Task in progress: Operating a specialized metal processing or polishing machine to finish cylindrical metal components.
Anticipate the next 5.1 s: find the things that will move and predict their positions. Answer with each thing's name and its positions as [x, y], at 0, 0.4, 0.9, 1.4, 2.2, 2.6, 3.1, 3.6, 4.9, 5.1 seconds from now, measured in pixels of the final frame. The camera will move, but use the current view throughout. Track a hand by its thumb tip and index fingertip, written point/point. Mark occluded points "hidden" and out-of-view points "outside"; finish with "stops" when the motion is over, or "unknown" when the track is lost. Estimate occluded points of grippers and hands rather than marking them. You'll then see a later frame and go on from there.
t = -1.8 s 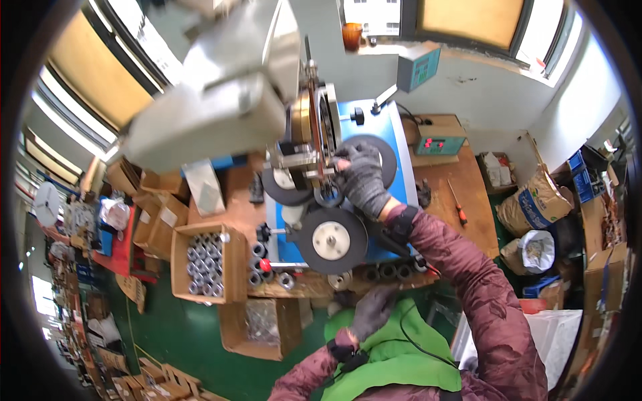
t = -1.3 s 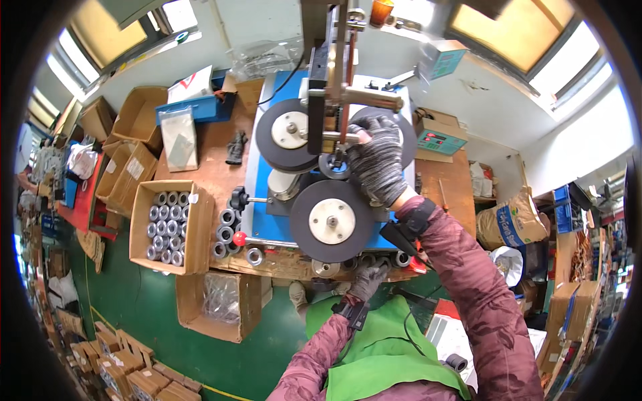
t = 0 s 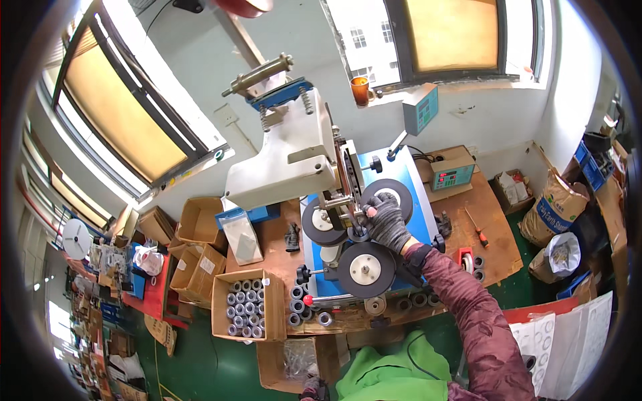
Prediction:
silver wrapped metal ring: [325, 319] [325, 319] [325, 319] [325, 319] [325, 319] [325, 319] [325, 319] [327, 319] [254, 393] [244, 396]
small dark snips: hidden hidden hidden hidden hidden hidden [381, 354] [394, 367] outside [237, 382]
left hand: [324, 378]/[323, 378] [325, 363]/[327, 365] [332, 362]/[334, 363] [327, 364]/[330, 365] [323, 356]/[326, 357] [326, 354]/[330, 352] [365, 352]/[367, 341] [336, 324]/[337, 318] [258, 390]/[253, 378] [249, 395]/[248, 380]
right hand: [366, 219]/[367, 212] [364, 221]/[365, 213] [365, 222]/[366, 213] [361, 222]/[363, 216] [366, 217]/[369, 212] [406, 258]/[402, 257] [382, 359]/[379, 357] [393, 373]/[397, 374] outside [236, 389]/[237, 387]

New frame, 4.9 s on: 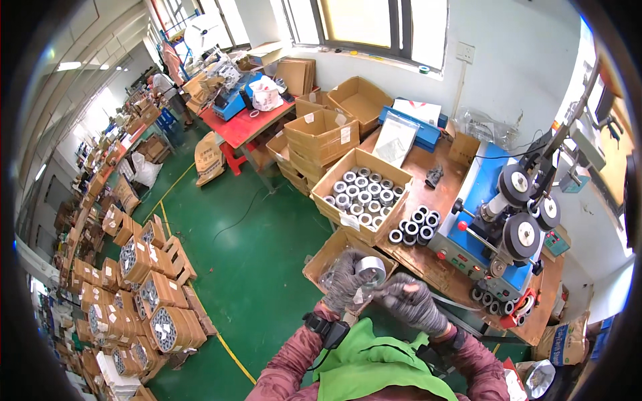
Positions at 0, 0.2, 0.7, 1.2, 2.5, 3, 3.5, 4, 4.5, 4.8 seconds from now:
silver wrapped metal ring: [370, 272] [354, 269] [343, 250] [287, 259] [319, 275] [300, 283] [343, 287] [409, 291] [432, 298] [437, 301]
small dark snips: [393, 289] [385, 248] [385, 242] [367, 247] [346, 282] [456, 319] [434, 287] hidden hidden hidden
left hand: [373, 271]/[366, 257] [358, 271]/[356, 256] [330, 264]/[332, 247] [282, 257]/[285, 256] [316, 275]/[318, 275] [304, 279]/[303, 277] [340, 287]/[337, 284] [403, 299]/[403, 291] [427, 302]/[423, 295] [433, 299]/[430, 298]
right hand: [386, 302]/[379, 295] [380, 254]/[373, 254] [370, 245]/[360, 244] [366, 248]/[362, 250] [344, 273]/[340, 282] [458, 321]/[459, 321] [438, 286]/[440, 286] [489, 329]/[490, 329] [505, 315]/[507, 321] [509, 322]/[510, 323]

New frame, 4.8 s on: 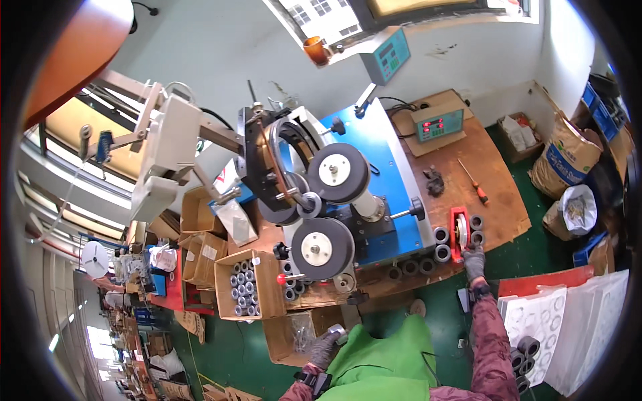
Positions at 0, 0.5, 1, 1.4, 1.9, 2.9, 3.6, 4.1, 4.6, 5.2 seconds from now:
silver wrapped metal ring: [337, 334] [336, 332] [340, 337] [345, 338] [347, 338] [336, 343] [349, 342] [342, 331] [342, 331] [347, 330]
left hand: [336, 332]/[340, 328] [335, 332]/[338, 328] [338, 337]/[339, 331] [344, 338]/[347, 334] [346, 341]/[348, 336] [334, 349]/[342, 336] [339, 356]/[339, 337] [329, 335]/[345, 326] [327, 335]/[346, 323] [334, 335]/[348, 326]
right hand: [464, 248]/[469, 246] [455, 273]/[454, 270] [454, 257]/[454, 266] [458, 253]/[458, 260] [453, 273]/[452, 278] [358, 343]/[363, 326] [347, 344]/[349, 326] [349, 345]/[351, 317] [350, 348]/[349, 314] [359, 330]/[366, 321]

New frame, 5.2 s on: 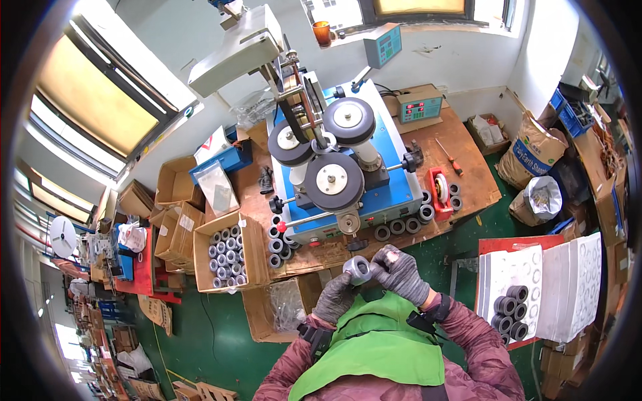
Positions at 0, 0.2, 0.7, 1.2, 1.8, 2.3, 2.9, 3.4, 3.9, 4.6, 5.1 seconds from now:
silver wrapped metal ring: [358, 270] [358, 273] [373, 263] [372, 261] [372, 261] [371, 274] [379, 288] [353, 283] [342, 297] [352, 290] [362, 283]
left hand: [344, 276]/[355, 269] [346, 278]/[359, 270] [332, 278]/[339, 277] [347, 264]/[356, 261] [366, 273]/[365, 269] [351, 293]/[356, 270] [371, 304]/[381, 285] [361, 291]/[352, 278] [351, 304]/[340, 293] [361, 296]/[351, 287] [369, 287]/[361, 277]
right hand: [373, 266]/[379, 257] [377, 279]/[383, 239] [372, 283]/[372, 248] [374, 280]/[371, 245] [371, 279]/[370, 246] [377, 289]/[366, 246] [381, 306]/[364, 258] [438, 222]/[443, 215] [443, 209]/[450, 204] [440, 222]/[448, 217] [449, 231]/[456, 228]

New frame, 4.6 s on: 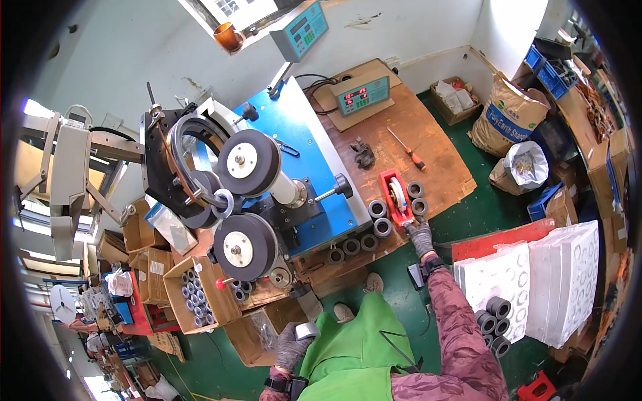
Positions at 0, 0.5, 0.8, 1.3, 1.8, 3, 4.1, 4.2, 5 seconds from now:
silver wrapped metal ring: [306, 331] [313, 324] [313, 317] [304, 330] [207, 314] hidden hidden hidden hidden
left hand: [315, 336]/[305, 327] [322, 328]/[312, 318] [314, 321]/[306, 311] [312, 333]/[297, 323] [207, 318]/[211, 310] [216, 291]/[216, 288] [241, 300]/[238, 294] [237, 296]/[233, 289] [213, 263]/[208, 259]
right hand: [404, 224]/[415, 216] [417, 232]/[425, 227] [378, 274]/[382, 264] [308, 327]/[317, 312] [369, 295]/[374, 286] [386, 312]/[393, 310] [408, 338]/[412, 339] [409, 339]/[413, 341] [418, 331]/[419, 332]

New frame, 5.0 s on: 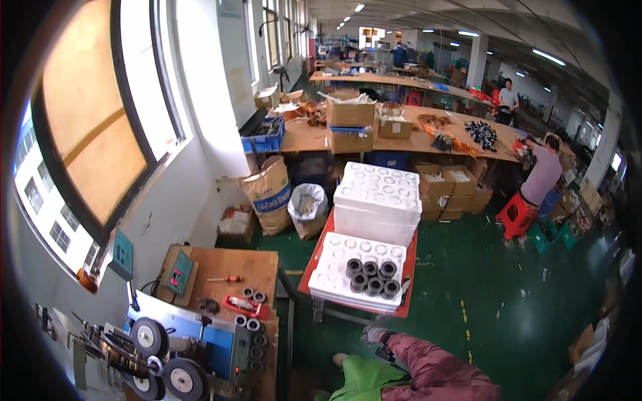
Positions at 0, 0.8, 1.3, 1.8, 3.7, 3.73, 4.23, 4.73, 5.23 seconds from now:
right hand: [360, 340]/[364, 340] [342, 330]/[347, 330] [330, 300]/[325, 282] [339, 301]/[331, 279] [333, 308]/[322, 283] [332, 307]/[323, 282] unknown

